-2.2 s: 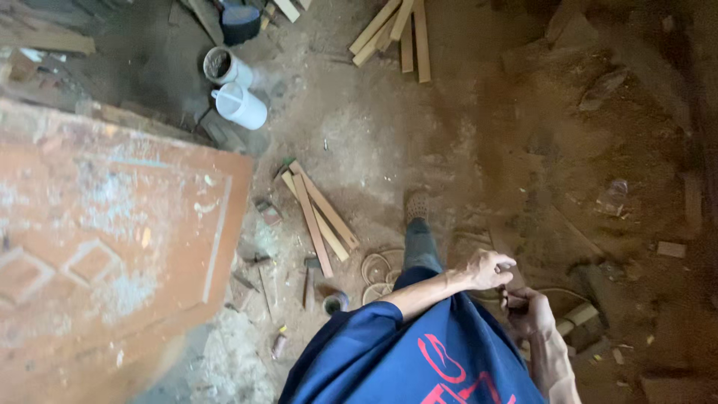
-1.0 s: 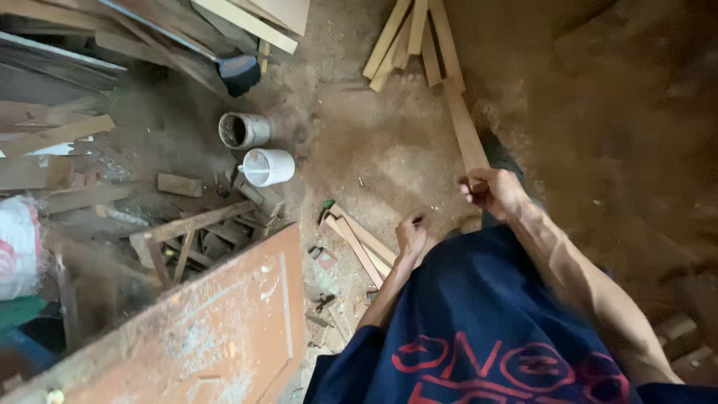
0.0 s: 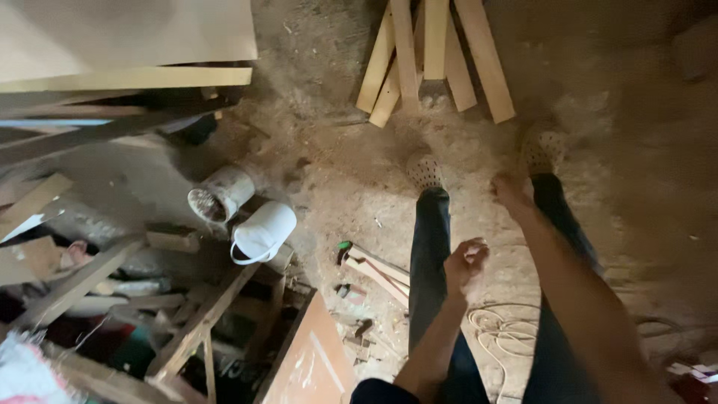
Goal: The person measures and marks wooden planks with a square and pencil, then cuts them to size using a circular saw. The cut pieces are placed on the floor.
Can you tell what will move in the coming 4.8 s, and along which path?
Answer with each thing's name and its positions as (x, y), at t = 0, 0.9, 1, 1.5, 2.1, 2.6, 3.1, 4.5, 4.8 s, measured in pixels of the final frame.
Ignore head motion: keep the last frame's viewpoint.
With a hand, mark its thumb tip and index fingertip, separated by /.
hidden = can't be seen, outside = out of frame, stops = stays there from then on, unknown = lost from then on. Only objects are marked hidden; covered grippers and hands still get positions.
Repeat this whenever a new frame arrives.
pale yellow wooden plank: (435, 38) (451, 104) (447, 129) outside outside outside outside outside outside
left hand: (482, 250)/(481, 241) (453, 260)/(453, 250) (446, 265)/(447, 252) outside outside outside outside outside outside
right hand: (488, 177)/(494, 185) (481, 211)/(486, 176) (486, 255)/(486, 222) outside outside outside outside outside outside

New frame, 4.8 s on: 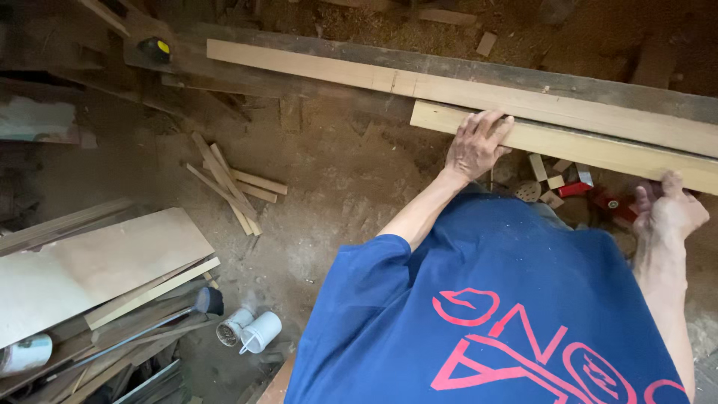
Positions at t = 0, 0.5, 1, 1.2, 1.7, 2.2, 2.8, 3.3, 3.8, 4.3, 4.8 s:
pale yellow wooden plank: (574, 145) (568, 146) (579, 151) (600, 158) (591, 151) (582, 149) (558, 141) (587, 150) (576, 147) (606, 154) (593, 138)
left hand: (507, 149)/(510, 119) (503, 143)/(507, 116) (500, 143)/(504, 116) (495, 146)/(501, 118) (499, 149)/(513, 116) (498, 145)/(514, 116) (507, 132)/(514, 114) (509, 147)/(518, 118) (514, 152)/(522, 118) (528, 155)/(531, 117) (525, 213)/(548, 205)
right hand: (677, 172)/(666, 176) (670, 176)/(662, 174) (661, 174)/(655, 174) (655, 173)/(646, 175) (647, 165)/(631, 173) (635, 163)/(620, 171) (646, 163)/(641, 160) (655, 168)/(652, 166) (664, 169)/(653, 174) (655, 169)/(644, 171) (562, 266)/(556, 262)

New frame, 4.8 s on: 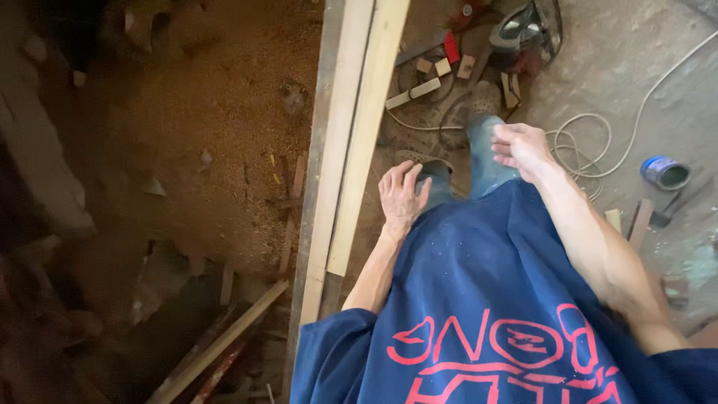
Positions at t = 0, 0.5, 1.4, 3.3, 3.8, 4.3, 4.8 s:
pale yellow wooden plank: (368, 123) (368, 123) hidden (369, 138) (379, 147) (387, 110) (374, 136)
try square with red handle: (433, 46) (433, 46) (433, 46) (503, 8) (475, 7) (446, 6) (417, 5)
dark pencil: hidden hidden hidden (538, 53) (517, 31) (495, 7) outside
left hand: (428, 181)/(417, 165) (479, 160)/(470, 150) (458, 67)/(447, 69) (380, 181)/(363, 176) (363, 183)/(348, 177) (365, 193)/(351, 186) (378, 168)/(344, 162)
right hand: (496, 130)/(495, 130) (510, 117)/(509, 120) (474, 86)/(476, 90) (485, 46)/(486, 37) unknown

